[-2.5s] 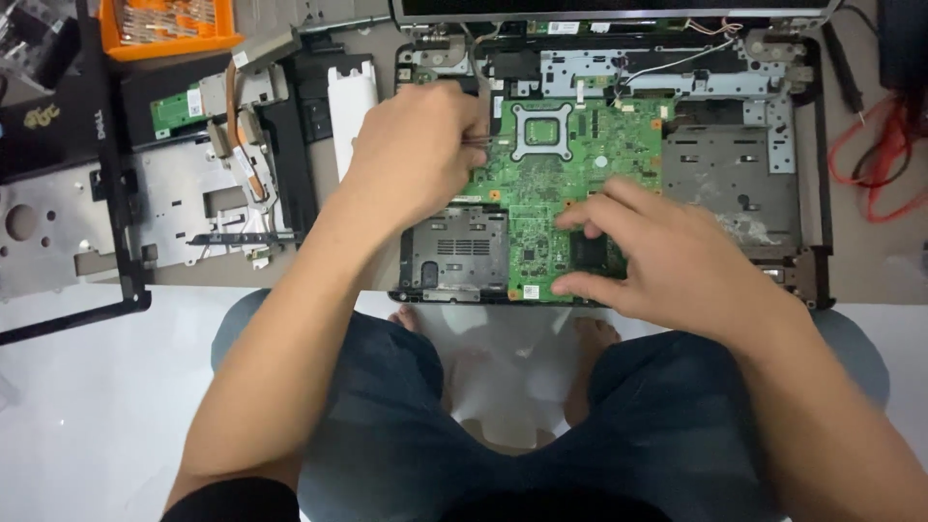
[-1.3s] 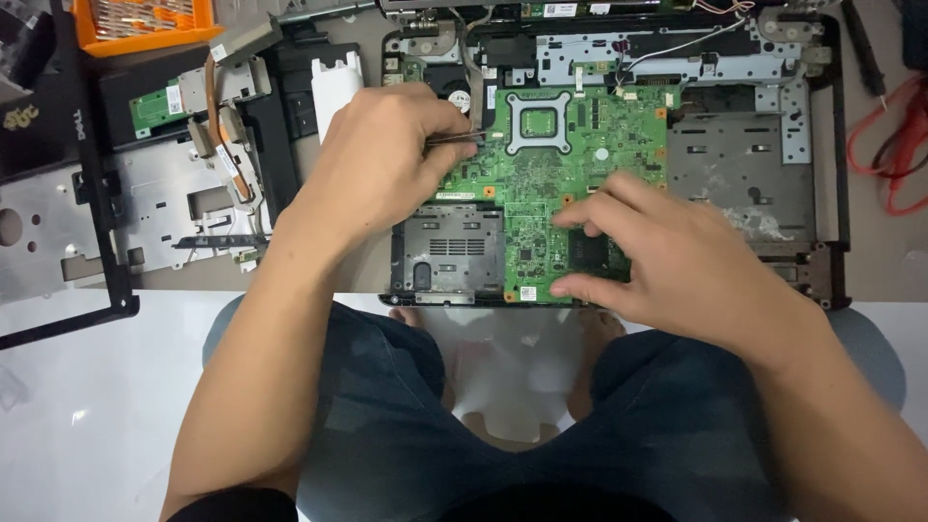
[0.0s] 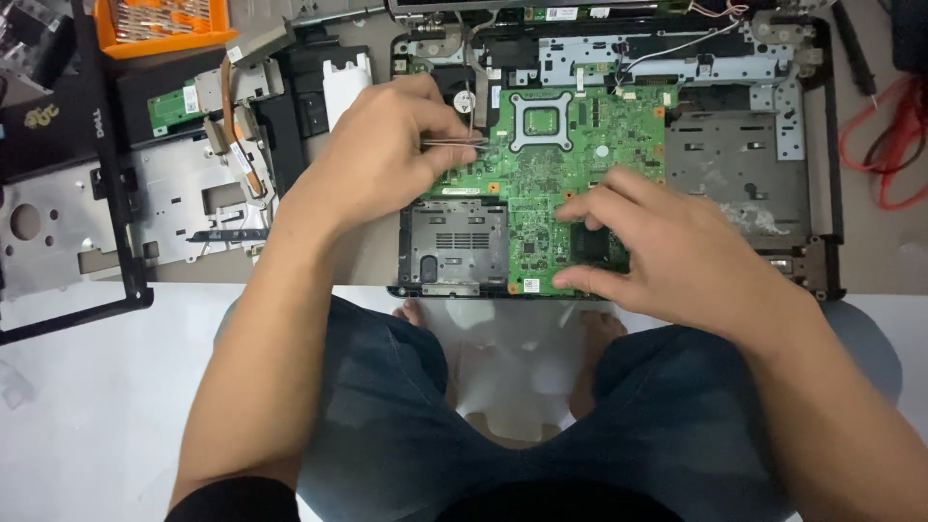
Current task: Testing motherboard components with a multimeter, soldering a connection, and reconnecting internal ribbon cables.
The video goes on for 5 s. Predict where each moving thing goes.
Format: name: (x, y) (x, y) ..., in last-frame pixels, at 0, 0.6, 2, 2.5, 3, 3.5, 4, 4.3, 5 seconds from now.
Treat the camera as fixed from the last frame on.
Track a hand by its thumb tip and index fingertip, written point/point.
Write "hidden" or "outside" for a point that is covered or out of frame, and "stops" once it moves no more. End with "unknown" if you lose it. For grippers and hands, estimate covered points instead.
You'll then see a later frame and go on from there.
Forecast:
metal tweezers: (452, 142) (448, 133) (471, 133) (452, 124) (455, 138) (444, 132) (400, 92) (389, 92) (391, 96)
left hand: (464, 158)/(468, 148) (456, 144)/(457, 134) (469, 142)/(450, 145) (459, 136)/(457, 127) (454, 149)/(456, 143) (466, 158)/(461, 131) (425, 117)/(414, 102) (395, 107)/(385, 89) (399, 109)/(380, 95)
right hand: (562, 289)/(566, 219) (562, 284)/(563, 213) (562, 293)/(569, 221) (559, 286)/(561, 216) (562, 286)/(567, 214) (563, 289)/(565, 218) (556, 237)/(564, 192) (465, 161)/(462, 141) (483, 106)/(477, 111)

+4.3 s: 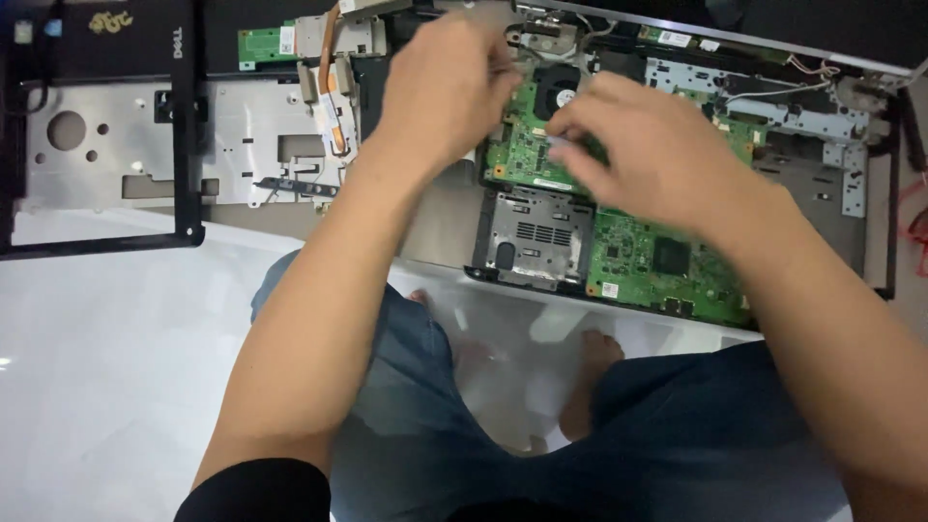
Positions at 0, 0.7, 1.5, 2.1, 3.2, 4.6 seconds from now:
gray display cable with blue pull tab: (583, 84) (579, 97) (569, 101) (565, 106) (565, 90) (565, 92)
left hand: (504, 83)/(500, 63) (503, 87)/(492, 67) (497, 93)/(486, 71) (494, 92)/(480, 68) (501, 96)/(485, 78) (495, 89)/(482, 76)
right hand: (568, 151)/(566, 131) (590, 103)/(576, 107) (585, 111)/(570, 105) (579, 114)/(563, 109) (576, 128)/(569, 112) (578, 128)/(571, 112)

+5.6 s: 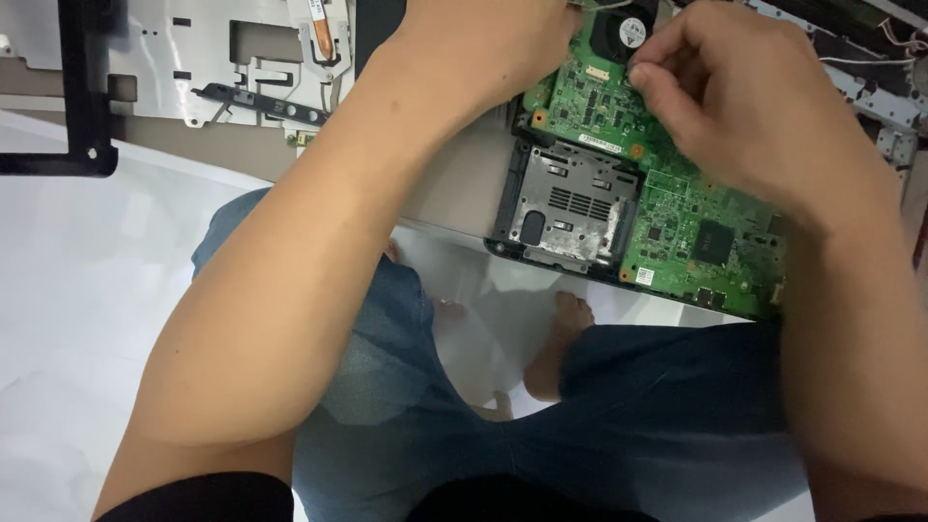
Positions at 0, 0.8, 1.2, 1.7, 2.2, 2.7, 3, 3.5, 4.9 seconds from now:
gray display cable with blue pull tab: (660, 23) (669, 15) (674, 11) (655, 15) (637, 20) (652, 14) (636, 18) (636, 12) (619, 31)
left hand: (551, 9)/(537, 11) (441, 83)/(434, 79) (444, 102)/(437, 98) (538, 26)/(521, 20) (550, 14)/(531, 2) (536, 19)/(527, 10) (543, 15)/(529, 0) (537, 8)/outside unknown
right hand: (649, 82)/(652, 63) (673, 73)/(668, 66) (664, 69)/(664, 53) (652, 59)/(647, 47) (632, 82)/(634, 69) (650, 82)/(649, 71) (631, 87)/(633, 75) (627, 78)/(632, 66) (627, 64)/(624, 49)

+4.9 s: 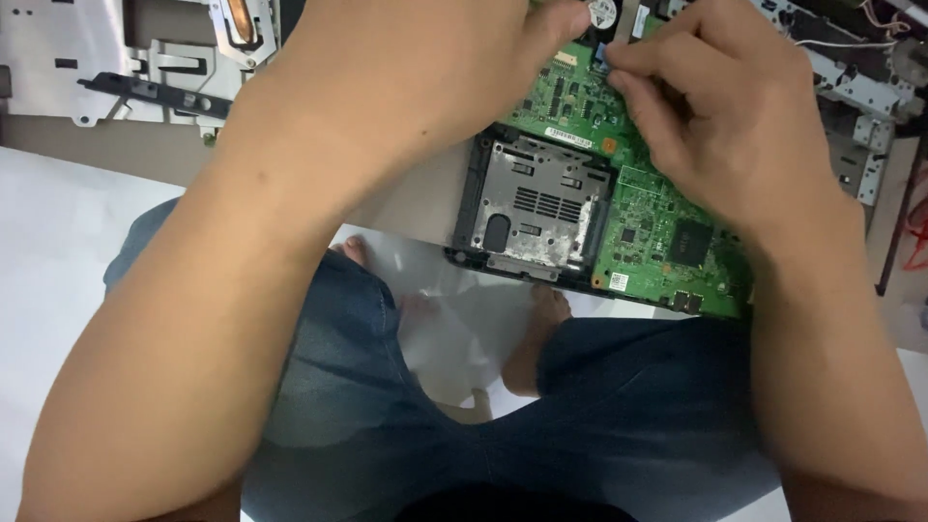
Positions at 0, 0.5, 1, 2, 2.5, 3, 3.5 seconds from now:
gray display cable with blue pull tab: (618, 35) (632, 31) (642, 29) (670, 27) (677, 16) (673, 17) (682, 18)
right hand: (625, 73)/(623, 57) (664, 79)/(629, 47) (659, 104)/(626, 56) (700, 42)/(681, 17) (674, 46)/(679, 34) (674, 50)/(675, 45) (680, 52)/(688, 40)

